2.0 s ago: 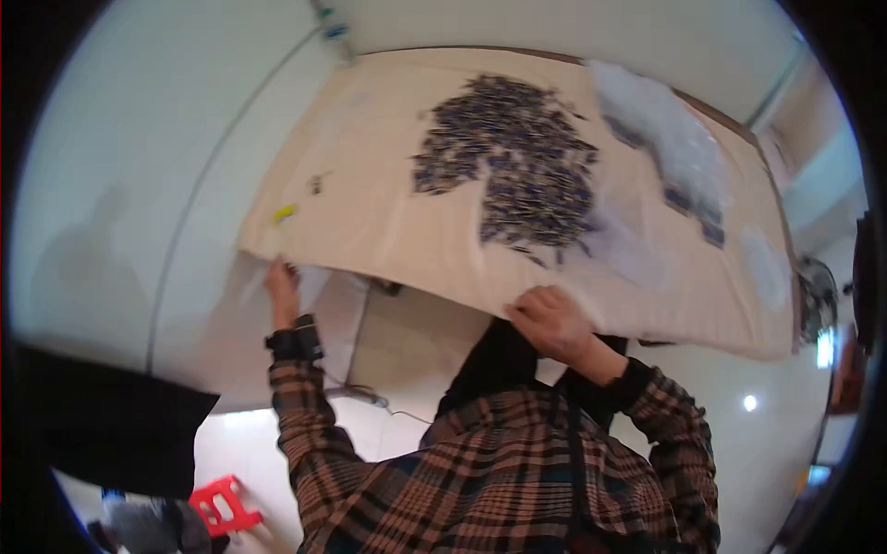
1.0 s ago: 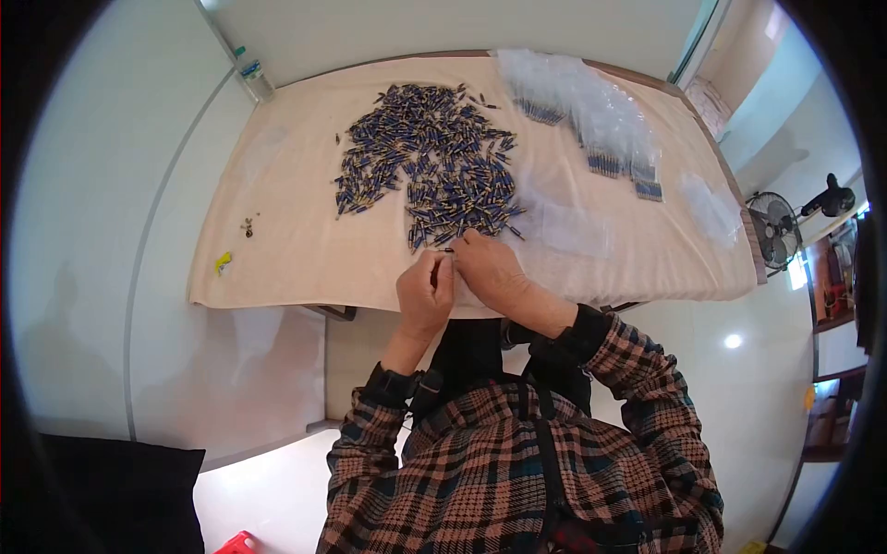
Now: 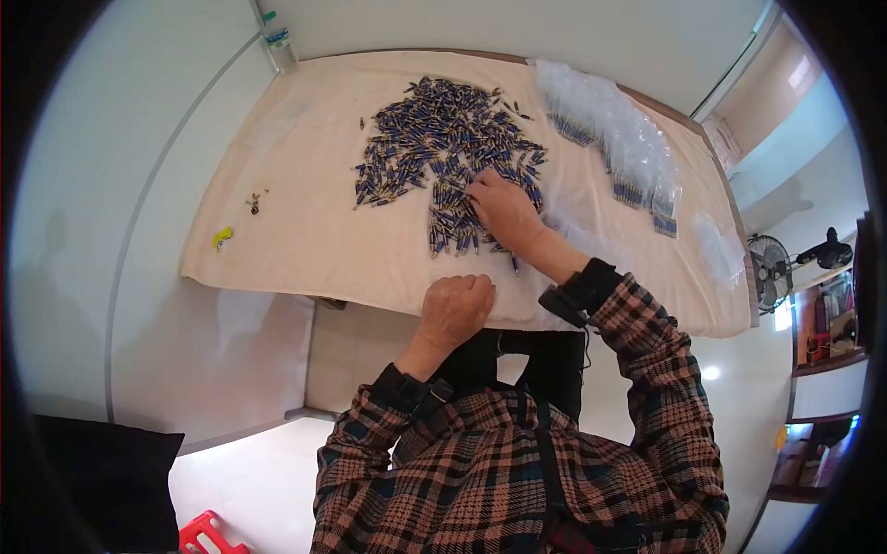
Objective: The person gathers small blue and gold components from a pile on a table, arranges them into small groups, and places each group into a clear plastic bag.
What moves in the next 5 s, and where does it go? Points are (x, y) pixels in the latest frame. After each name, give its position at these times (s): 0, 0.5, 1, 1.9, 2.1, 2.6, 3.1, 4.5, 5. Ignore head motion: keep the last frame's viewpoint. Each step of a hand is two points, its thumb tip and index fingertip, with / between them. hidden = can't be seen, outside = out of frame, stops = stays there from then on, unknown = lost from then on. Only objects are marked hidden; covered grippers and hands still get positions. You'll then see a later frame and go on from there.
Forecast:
pile of blue and gold components: (449, 155) (458, 151) (456, 150) (464, 156) (466, 158) (462, 159) (474, 164) (491, 164) (489, 164)
left hand: (491, 291)/(479, 294) (491, 288)/(480, 293) (492, 287)/(479, 294) (492, 289)/(481, 294) (493, 292)/(481, 296) (494, 293)/(480, 298) (494, 299)/(486, 296) (517, 259)/(525, 241) (500, 234)/(500, 232)
right hand: (471, 209)/(468, 201) (446, 255)/(442, 244) (457, 227)/(453, 214) (484, 275)/(475, 254) (491, 261)/(483, 248) (493, 206)/(499, 176) (498, 281)/(478, 258) (537, 263)/(540, 253) (539, 256)/(543, 244)

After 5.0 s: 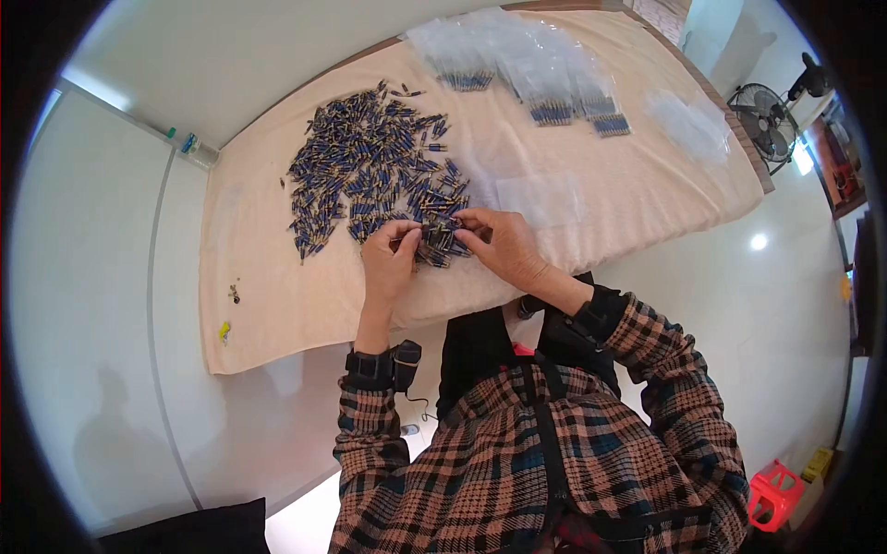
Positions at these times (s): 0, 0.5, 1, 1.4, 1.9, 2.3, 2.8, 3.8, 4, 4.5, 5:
left hand: (416, 230)/(418, 228) (419, 240)/(417, 225) (424, 244)/(420, 230) (426, 237)/(422, 222) (431, 233)/(429, 216) (437, 231)/(439, 218) (430, 241)/(430, 228) (416, 228)/(412, 223) (413, 227)/(415, 222) (415, 235)/(421, 230) (418, 233)/(422, 231)
right hand: (460, 235)/(461, 219) (461, 231)/(463, 218) (461, 236)/(462, 223) (462, 235)/(462, 225) (467, 227)/(466, 218) (467, 226)/(467, 217) (464, 229)/(465, 220) (453, 244)/(451, 236) (455, 240)/(452, 234) (458, 244)/(451, 234) (460, 228)/(459, 229)

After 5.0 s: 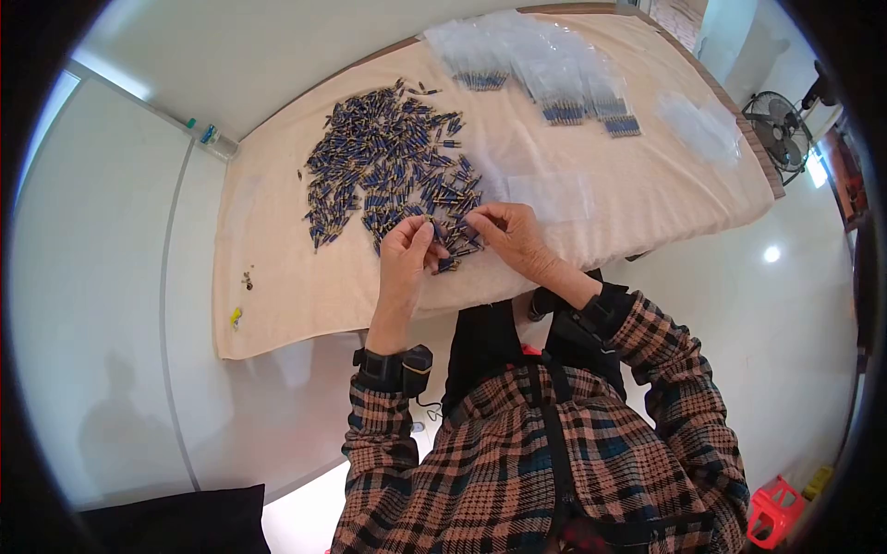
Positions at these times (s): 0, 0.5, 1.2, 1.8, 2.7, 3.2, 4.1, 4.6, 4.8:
small group of blue and gold components: hidden (456, 224) (451, 234) (492, 219) (483, 255) (530, 241) (510, 260) (518, 258) (544, 262)
left hand: (429, 224)/(433, 222) (433, 232)/(438, 229) (443, 236)/(446, 234) (413, 228)/(410, 218) (470, 254)/(475, 257) (463, 231)/(459, 224) (463, 230)/(465, 223) (501, 257)/(501, 252) (520, 260)/(520, 250)
right hand: (471, 221)/(469, 221) (468, 224)/(465, 220) (463, 238)/(460, 231) (496, 227)/(496, 217) (491, 256)/(487, 245) (539, 237)/(534, 228) (517, 256)/(512, 226) (528, 261)/(522, 246) (555, 264)/(549, 251)

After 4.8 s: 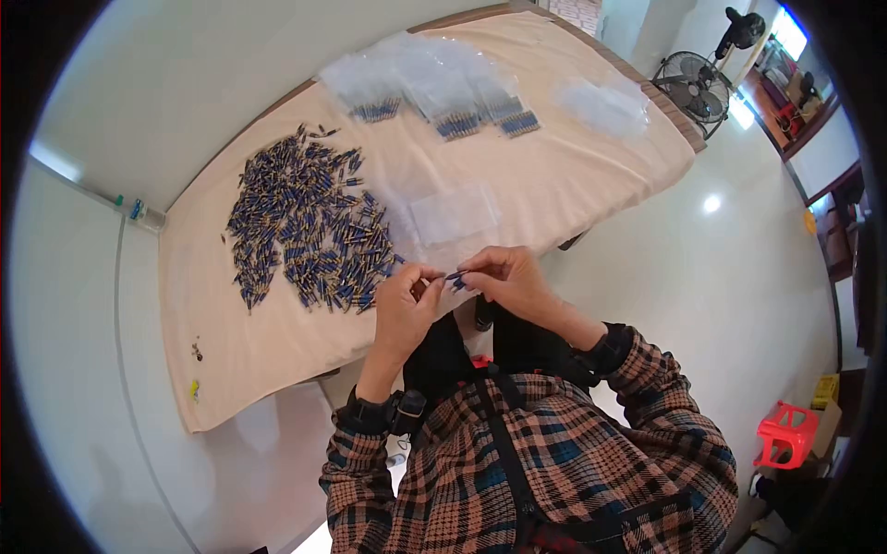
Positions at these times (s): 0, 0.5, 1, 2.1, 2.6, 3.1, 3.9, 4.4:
small group of blue and gold components: (457, 278) (518, 198) (500, 191) (500, 176) (495, 184) (478, 203) (471, 205) (465, 206)
left hand: (434, 282)/(432, 273) (464, 219)/(459, 210) (461, 206)/(457, 205) (494, 207)/(469, 207) (477, 206)/(465, 213) (473, 207)/(465, 215) (488, 213)/(486, 212) (489, 211)/(488, 212)
right hand: (468, 278)/(460, 267) (531, 197)/(527, 191) (513, 189)/(509, 188) (516, 175)/(512, 173) (513, 182)/(509, 180) (497, 206)/(496, 201) (482, 208)/(481, 207) (483, 202)/(486, 199)

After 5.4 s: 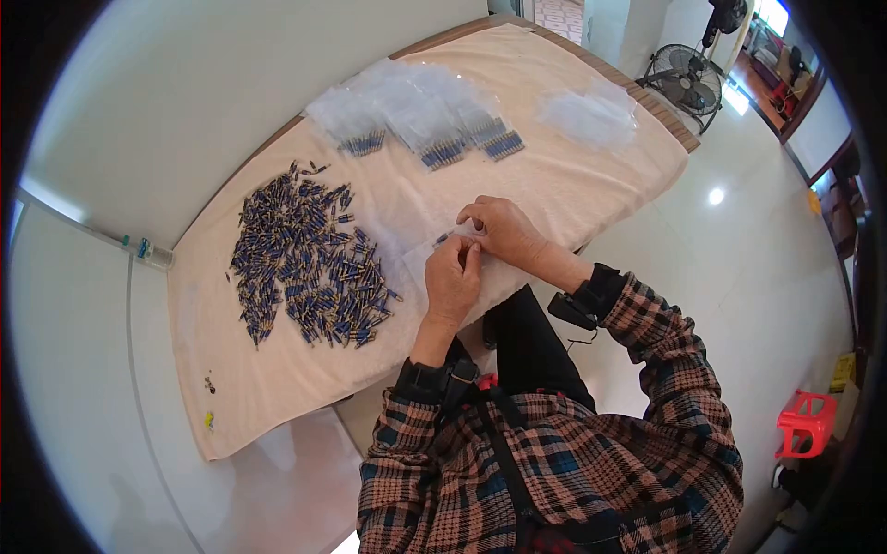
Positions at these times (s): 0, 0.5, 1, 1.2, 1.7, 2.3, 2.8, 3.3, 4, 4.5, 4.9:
clear plastic bag: (441, 247) (430, 250) (415, 253) (408, 265) (378, 300) (366, 310) stops
left hand: (475, 246)/(473, 248) (438, 269)/(433, 252) (436, 277)/(436, 253) (434, 278)/(435, 258) (423, 297)/(423, 275) (349, 336)/(331, 308) (344, 311)/(324, 297) (351, 304)/(342, 292) (327, 309)/(325, 296) (323, 313)/(324, 307) (307, 318)/(309, 314)
right hand: (470, 238)/(464, 222) (457, 237)/(465, 223) (458, 240)/(464, 225) (458, 241)/(463, 228) (476, 235)/(459, 215) (363, 312)/(337, 292) (351, 287)/(332, 270) (363, 294)/(352, 285) (350, 299)/(346, 296) (346, 304)/(339, 289) (339, 315)/(336, 295)

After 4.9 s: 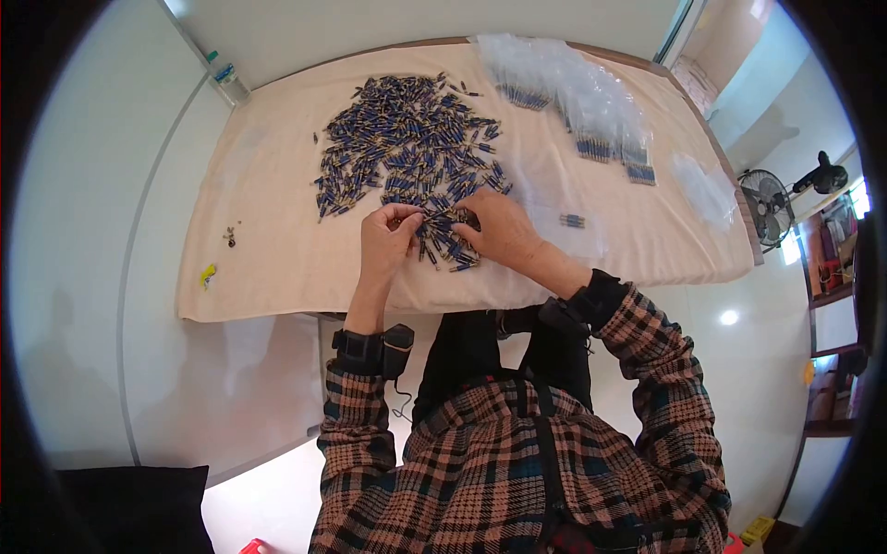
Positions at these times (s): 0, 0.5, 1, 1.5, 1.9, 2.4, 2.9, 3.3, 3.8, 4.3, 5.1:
clear plastic bag: (570, 230) (570, 230) (570, 230) (570, 230) (570, 230) (570, 230) (570, 230) (570, 230) (570, 230) (614, 237) (609, 230)
small group of blue and gold components: hidden (462, 220) (465, 205) (490, 200) (503, 212) (505, 226) (513, 238) (521, 246) (569, 284) (633, 247) (607, 238)
left hand: (419, 215)/(421, 213) (431, 233)/(431, 224) (458, 220)/(458, 200) (469, 231)/(464, 217) (480, 241)/(466, 232) (484, 220)/(485, 217) (507, 240)/(510, 236) (515, 252)/(516, 248) (565, 287)/(566, 286) (562, 255)/(564, 234) (559, 258)/(563, 240)
right hand: (456, 229)/(462, 209) (467, 225)/(471, 217) (469, 212)/(466, 207) (494, 205)/(491, 205) (507, 215)/(506, 216) (513, 229)/(511, 230) (520, 239)/(517, 236) (529, 252)/(523, 245) (579, 285)/(575, 280) (642, 250)/(638, 248) (618, 233)/(613, 234)

